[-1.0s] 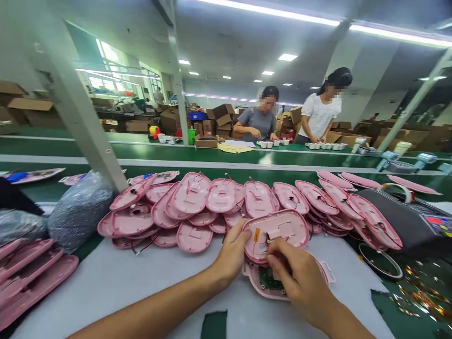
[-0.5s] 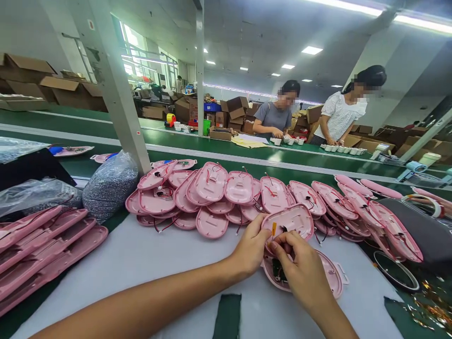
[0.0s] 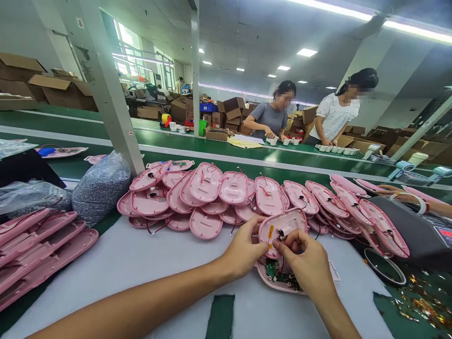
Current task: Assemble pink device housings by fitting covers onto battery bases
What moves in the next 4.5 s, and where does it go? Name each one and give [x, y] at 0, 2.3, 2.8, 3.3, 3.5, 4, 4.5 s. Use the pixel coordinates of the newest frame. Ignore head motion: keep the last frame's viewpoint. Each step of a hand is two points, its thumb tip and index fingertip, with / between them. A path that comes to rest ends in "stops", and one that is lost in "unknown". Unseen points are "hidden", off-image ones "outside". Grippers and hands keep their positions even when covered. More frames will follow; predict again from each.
pink cover with wires: [270, 197] [270, 197] [270, 197] [270, 197] [267, 190] [316, 250] [302, 247]
pink base with battery and circuit board: [170, 166] [184, 134] [225, 184] [286, 256] [286, 263] [287, 275] [287, 275]
right hand: [275, 239]/[287, 251] [203, 125]/[205, 125] unknown

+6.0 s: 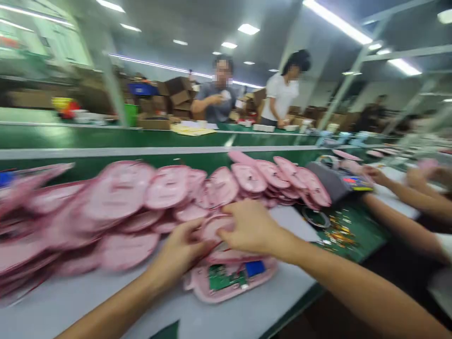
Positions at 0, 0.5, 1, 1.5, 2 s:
pink cover with wires: [230, 239] [237, 240] [245, 241] [229, 248] [227, 255]
right hand: [221, 233]/[226, 229] [363, 190]/[355, 196] [361, 191]/[361, 200] [222, 240]/[222, 245] [223, 239]/[233, 237]

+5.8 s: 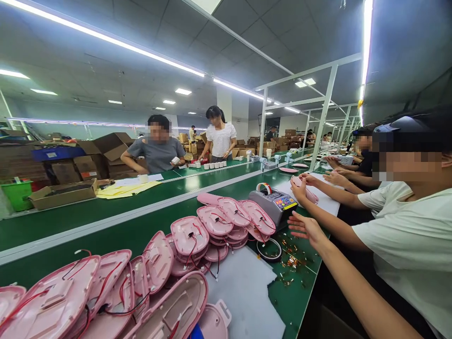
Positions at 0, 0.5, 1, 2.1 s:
right hand: [293, 212]/[291, 219] [298, 224]/[298, 226] outside outside

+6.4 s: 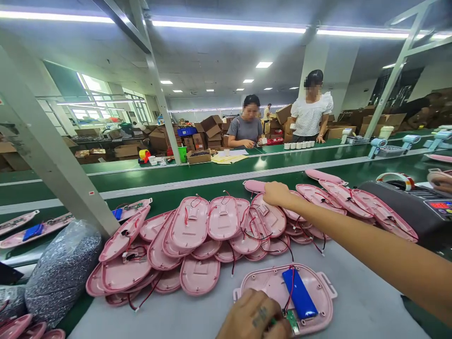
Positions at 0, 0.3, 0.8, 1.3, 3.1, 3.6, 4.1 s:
pink cover with wires: [268, 216] [286, 200] [299, 269] [276, 268] hidden hidden [286, 267]
pink base with battery and circuit board: [284, 298] [292, 298] [294, 293] stops
left hand: [280, 320]/[281, 329] [266, 291]/[268, 291] [266, 271]/[272, 271] [267, 266]/[256, 252] unknown
right hand: [260, 196]/[266, 194] [277, 175]/[278, 180] [290, 249]/[280, 248] [263, 248]/[262, 245] outside outside [317, 260]/[317, 263]

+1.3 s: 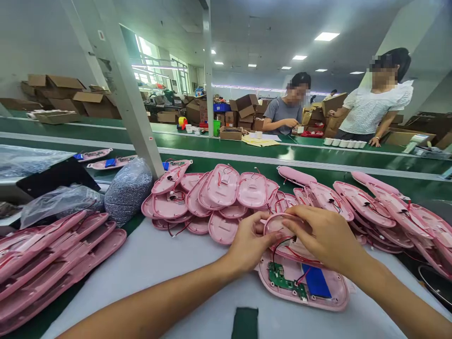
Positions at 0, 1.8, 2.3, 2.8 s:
pink cover with wires: [297, 240] hidden hidden [305, 243]
right hand: [287, 220]/[285, 218] outside outside [350, 244]/[347, 248]

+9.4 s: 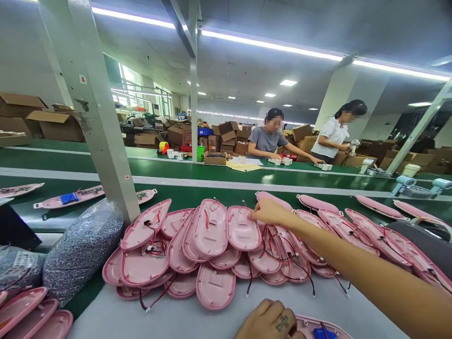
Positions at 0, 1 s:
pink cover with wires: [244, 228] [330, 310]
pink base with battery and circuit board: [318, 331] outside
left hand: outside [298, 307]/[304, 309]
right hand: [252, 210]/[260, 214] [325, 277]/[313, 272]

